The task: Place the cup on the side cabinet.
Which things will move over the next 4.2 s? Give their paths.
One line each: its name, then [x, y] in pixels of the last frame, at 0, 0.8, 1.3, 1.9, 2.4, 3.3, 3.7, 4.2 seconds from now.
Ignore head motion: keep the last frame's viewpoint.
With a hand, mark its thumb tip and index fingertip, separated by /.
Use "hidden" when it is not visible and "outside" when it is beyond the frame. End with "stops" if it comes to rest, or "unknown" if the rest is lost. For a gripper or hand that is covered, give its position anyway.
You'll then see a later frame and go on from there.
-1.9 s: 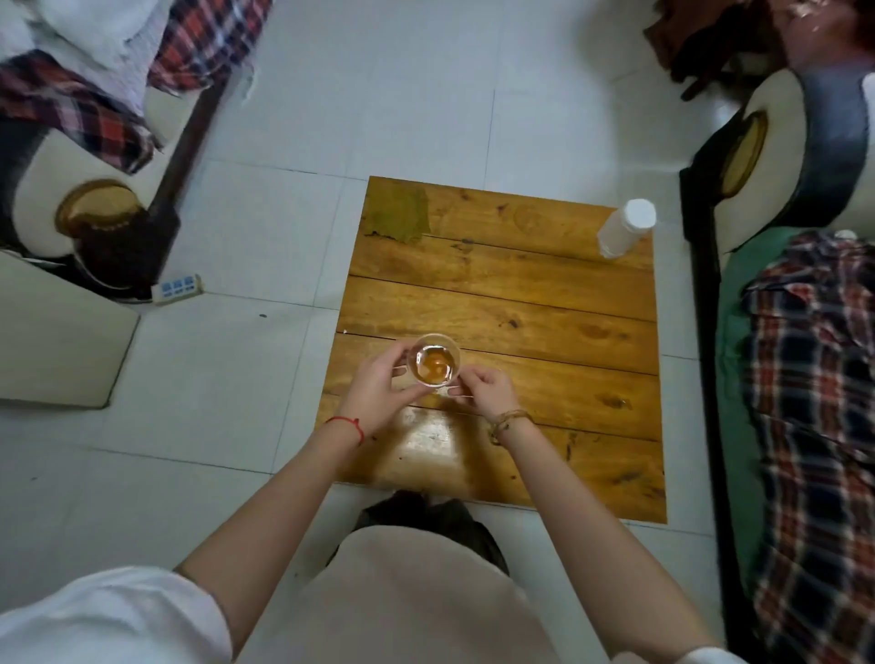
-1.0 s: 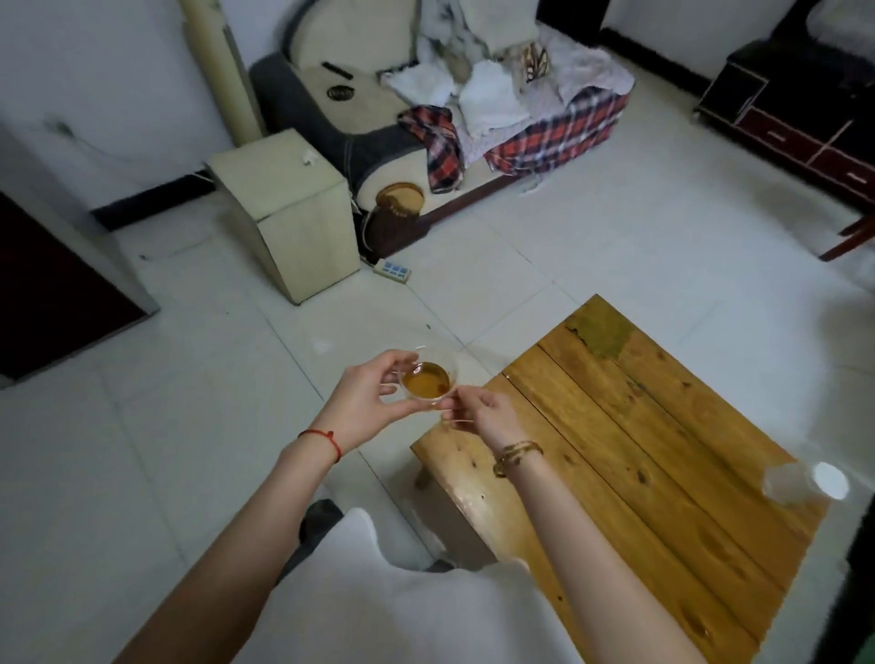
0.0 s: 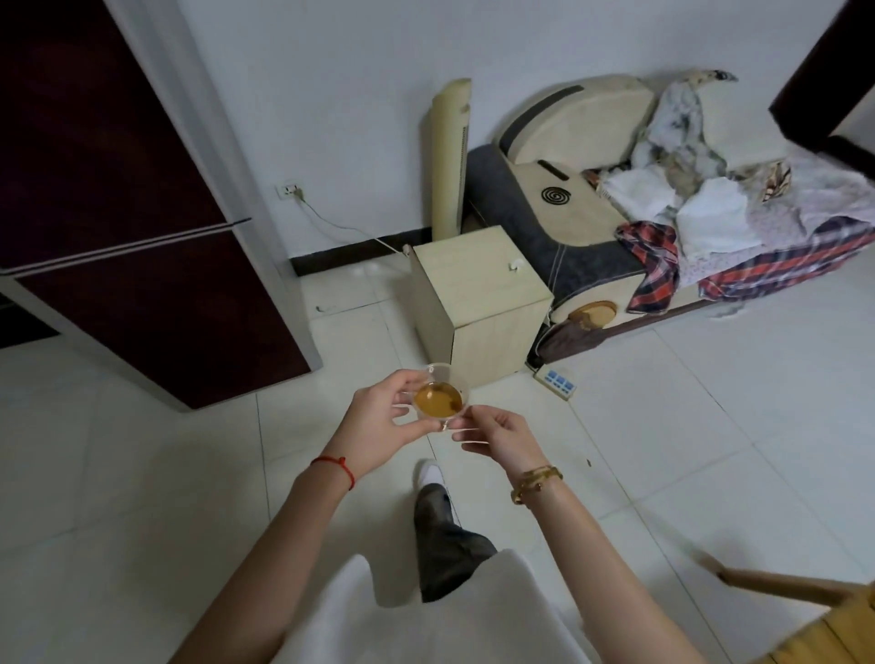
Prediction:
clear plastic cup of tea: [439, 396] [444, 196] [463, 169] [470, 182] [479, 232] [474, 271] stops
left hand: [441, 427]/[431, 377] [437, 197]/[438, 172] [451, 158]/[465, 144] [459, 170]/[474, 164] [471, 226]/[485, 218] [467, 270]/[480, 263] [461, 246]/[475, 237] [469, 180]/[487, 175]
right hand: [473, 409]/[453, 419] [463, 209]/[450, 213] [472, 185]/[464, 184] [471, 196]/[469, 195] [477, 241]/[480, 244] [471, 278]/[475, 278] [478, 270]/[489, 276] [494, 209]/[512, 211]

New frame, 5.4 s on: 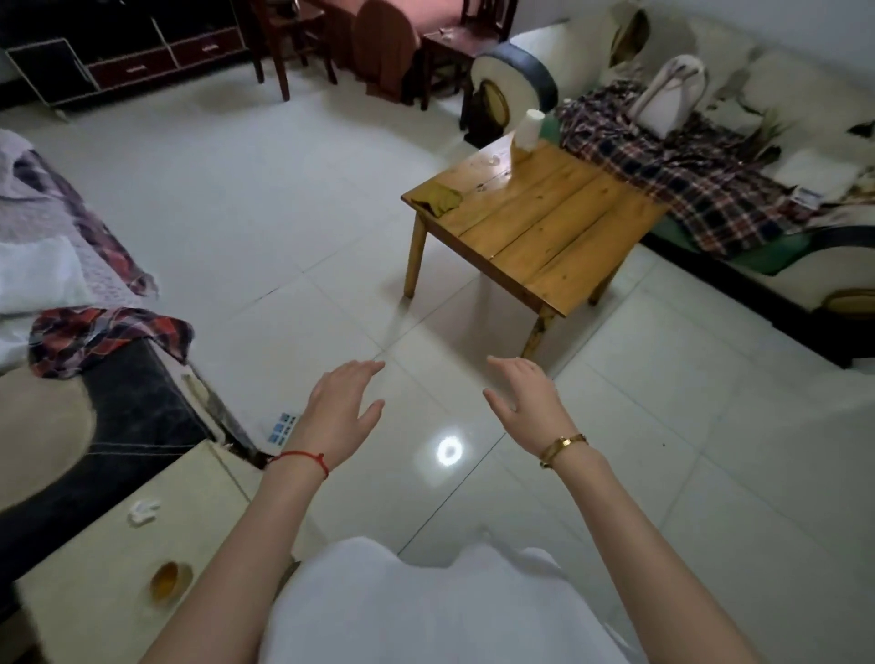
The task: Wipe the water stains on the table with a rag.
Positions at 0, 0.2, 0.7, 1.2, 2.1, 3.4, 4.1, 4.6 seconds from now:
left hand: [379, 399]/[379, 362] [474, 358]/[473, 325] [597, 281]/[596, 253] [635, 193]/[631, 172] [665, 142]/[644, 134] [506, 154]/[495, 157] [439, 201]/[430, 211] [443, 200]/[443, 208]
right hand: [487, 386]/[490, 356] [575, 351]/[575, 325] [667, 303]/[666, 285] [692, 194]/[689, 182] [690, 127]/[674, 121] [533, 136]/[527, 143] [452, 186]/[454, 188] [454, 181]/[460, 179]

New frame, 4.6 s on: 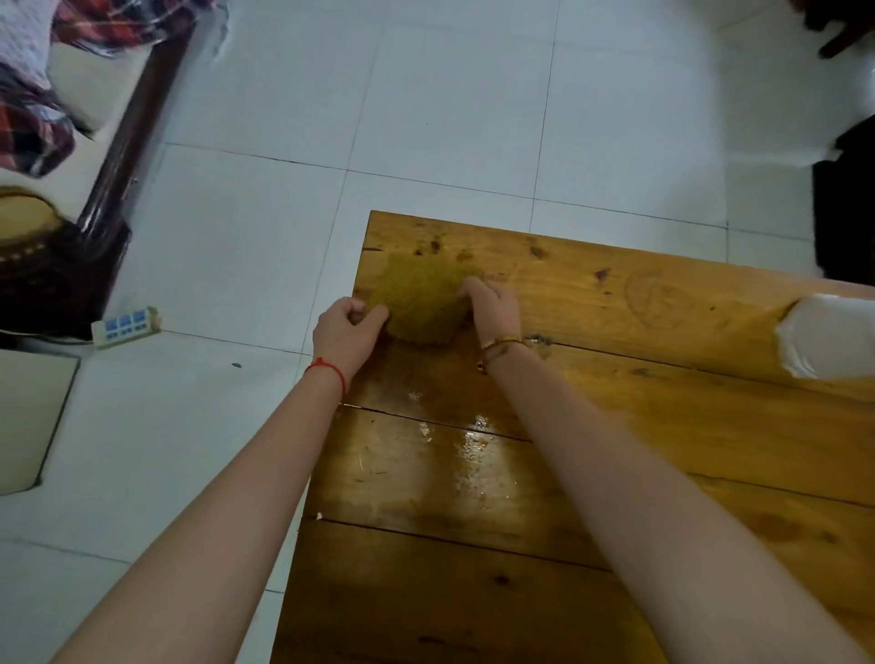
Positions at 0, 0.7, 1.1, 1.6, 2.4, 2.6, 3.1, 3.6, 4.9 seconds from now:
olive-green rag: [421, 297] [624, 492] [831, 656] outside [654, 623] [621, 636] [595, 573] [568, 506] [541, 661]
left hand: [384, 306]/[373, 318] [462, 521]/[464, 487] [486, 639]/[479, 574] outside [496, 616]/[488, 564] [492, 587]/[482, 538] [489, 583]/[482, 530] [488, 581]/[481, 527] [463, 656]/[451, 595]
right hand: [461, 288]/[467, 299] [660, 502]/[637, 481] outside/[847, 649] outside [611, 639]/[649, 581] outside/[597, 606] [564, 593]/[575, 539] [537, 534]/[548, 482] outside/[508, 633]

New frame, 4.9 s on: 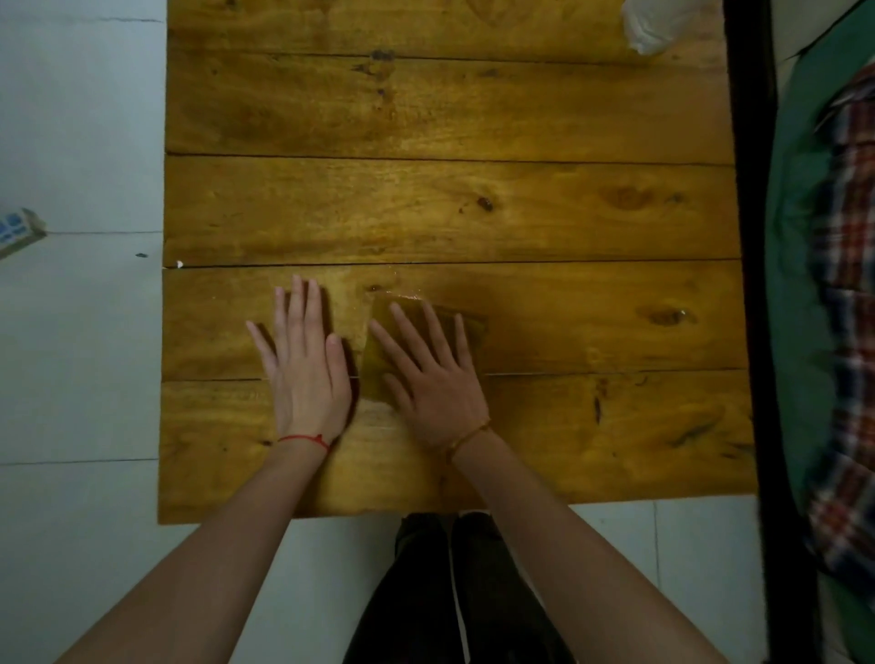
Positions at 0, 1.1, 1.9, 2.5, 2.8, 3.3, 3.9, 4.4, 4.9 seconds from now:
olive-green rag: [421, 350] [481, 338] [523, 173] [550, 169] [429, 232] [488, 276] [548, 388] [537, 409] [469, 319]
left hand: [329, 332]/[308, 284] [366, 294]/[347, 247] [362, 270]/[345, 220] [363, 269]/[346, 219] [361, 268]/[348, 222] [324, 305]/[302, 258] [344, 404]/[327, 355] [351, 384]/[338, 334] [354, 262]/[340, 214]
right hand: [387, 375]/[381, 324] [443, 353]/[451, 303] [491, 172]/[512, 130] [522, 169]/[548, 130] [389, 246]/[392, 196] [445, 274]/[463, 225] [510, 382]/[536, 337] [507, 412]/[521, 364] [441, 329]/[445, 281]

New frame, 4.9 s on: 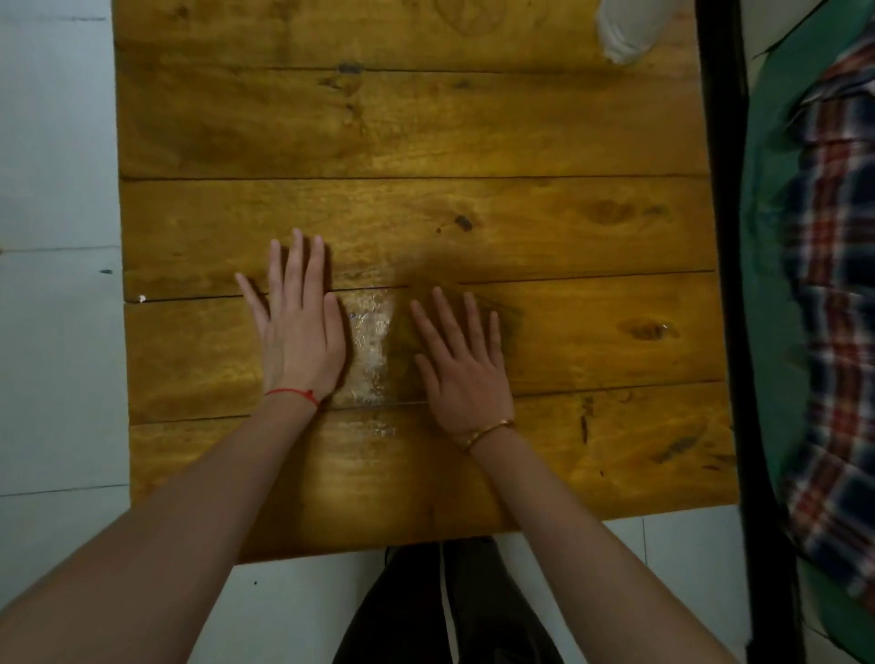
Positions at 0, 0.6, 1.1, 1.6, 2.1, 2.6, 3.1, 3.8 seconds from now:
olive-green rag: [451, 342] [464, 229] [441, 213] [450, 411] [456, 432] [463, 432] [360, 304] outside
left hand: [328, 290]/[311, 240] [332, 275]/[317, 224] [333, 276]/[320, 225] [348, 352]/[339, 314] [420, 444]/[396, 450] [420, 442]/[406, 450] [305, 311]/[289, 310] outside
right hand: [422, 354]/[424, 304] [436, 250]/[436, 201] [400, 230]/[406, 178] [414, 442]/[408, 386] [508, 435]/[535, 432] [505, 431]/[507, 430] [416, 303]/[421, 303] outside

